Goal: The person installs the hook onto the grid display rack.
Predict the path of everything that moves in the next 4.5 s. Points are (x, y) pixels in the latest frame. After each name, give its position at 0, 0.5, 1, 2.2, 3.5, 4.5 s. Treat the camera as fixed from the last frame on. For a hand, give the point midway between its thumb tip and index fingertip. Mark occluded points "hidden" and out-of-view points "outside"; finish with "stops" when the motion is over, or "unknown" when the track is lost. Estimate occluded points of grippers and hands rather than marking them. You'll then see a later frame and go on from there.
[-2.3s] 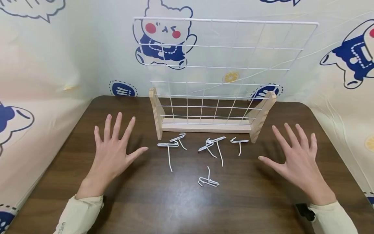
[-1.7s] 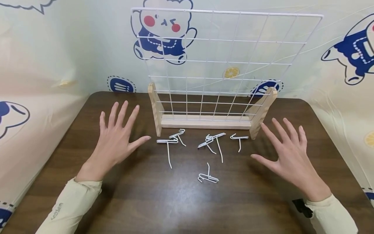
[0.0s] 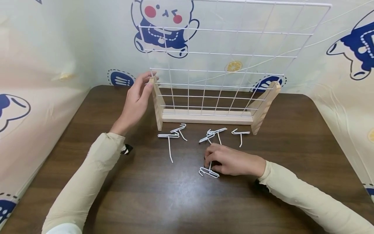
white wire hook: (209, 171) (213, 172) (212, 158) (220, 144) (254, 110) (280, 81)
right hand: (204, 169) (209, 172) (208, 159) (218, 144) (257, 110) (285, 80)

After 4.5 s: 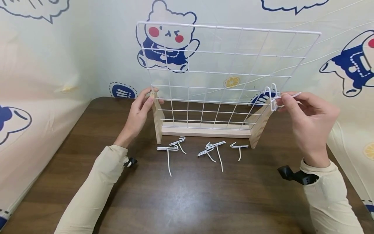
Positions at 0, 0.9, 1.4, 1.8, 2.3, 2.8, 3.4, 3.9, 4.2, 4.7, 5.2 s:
white wire hook: (275, 98) (292, 69) (300, 63) (300, 63) (294, 68) (289, 70) stops
right hand: (279, 96) (300, 66) (306, 59) (307, 59) (296, 65) (281, 88) (249, 124) (241, 138) (238, 146) (234, 154) (235, 156)

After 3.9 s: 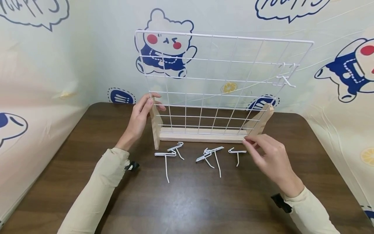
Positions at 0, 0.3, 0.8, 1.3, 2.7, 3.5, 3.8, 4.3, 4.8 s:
white wire hook: (237, 153) (237, 153) (235, 154) (235, 153) (236, 159) (231, 159) (227, 158) (234, 164) (233, 163)
right hand: (239, 142) (235, 150) (232, 159) (233, 161) (242, 166) (235, 157) (230, 157) (228, 157) (227, 161)

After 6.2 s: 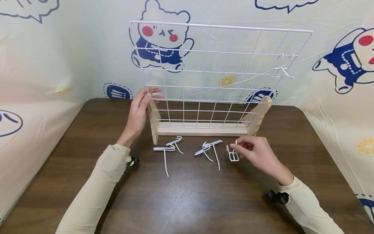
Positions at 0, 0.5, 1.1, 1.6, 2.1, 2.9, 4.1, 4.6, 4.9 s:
white wire hook: (233, 153) (235, 147) (236, 129) (234, 116) (235, 104) (240, 81) (241, 66) (246, 61) (244, 62)
right hand: (228, 148) (232, 142) (237, 125) (239, 112) (242, 101) (248, 77) (248, 62) (254, 58) (247, 61)

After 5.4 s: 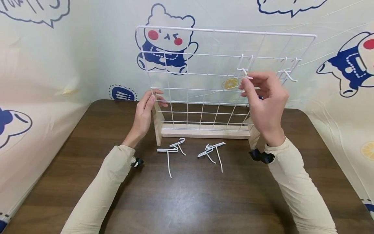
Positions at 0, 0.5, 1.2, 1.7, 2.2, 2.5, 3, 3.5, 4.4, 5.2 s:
white wire hook: (206, 153) (206, 153) (206, 153) (206, 153) (206, 153) (206, 153) (206, 153) (206, 153) (206, 153) (212, 145)
right hand: (241, 78) (236, 106) (222, 129) (215, 142) (216, 147) (214, 151) (212, 153) stops

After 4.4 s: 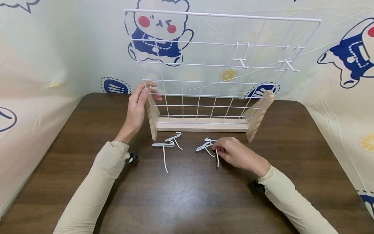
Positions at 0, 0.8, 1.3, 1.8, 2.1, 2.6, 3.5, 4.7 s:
long white wire hook: (216, 147) (215, 150) (215, 147) (218, 145) (222, 143) (230, 140) (237, 134) (240, 133)
white wire hook: (205, 147) (208, 141) (208, 141) (207, 145) (211, 144) (219, 137) (225, 136) (234, 137)
right hand: (210, 151) (209, 148) (211, 147) (213, 143) (217, 140) (226, 135) (233, 130) (234, 126)

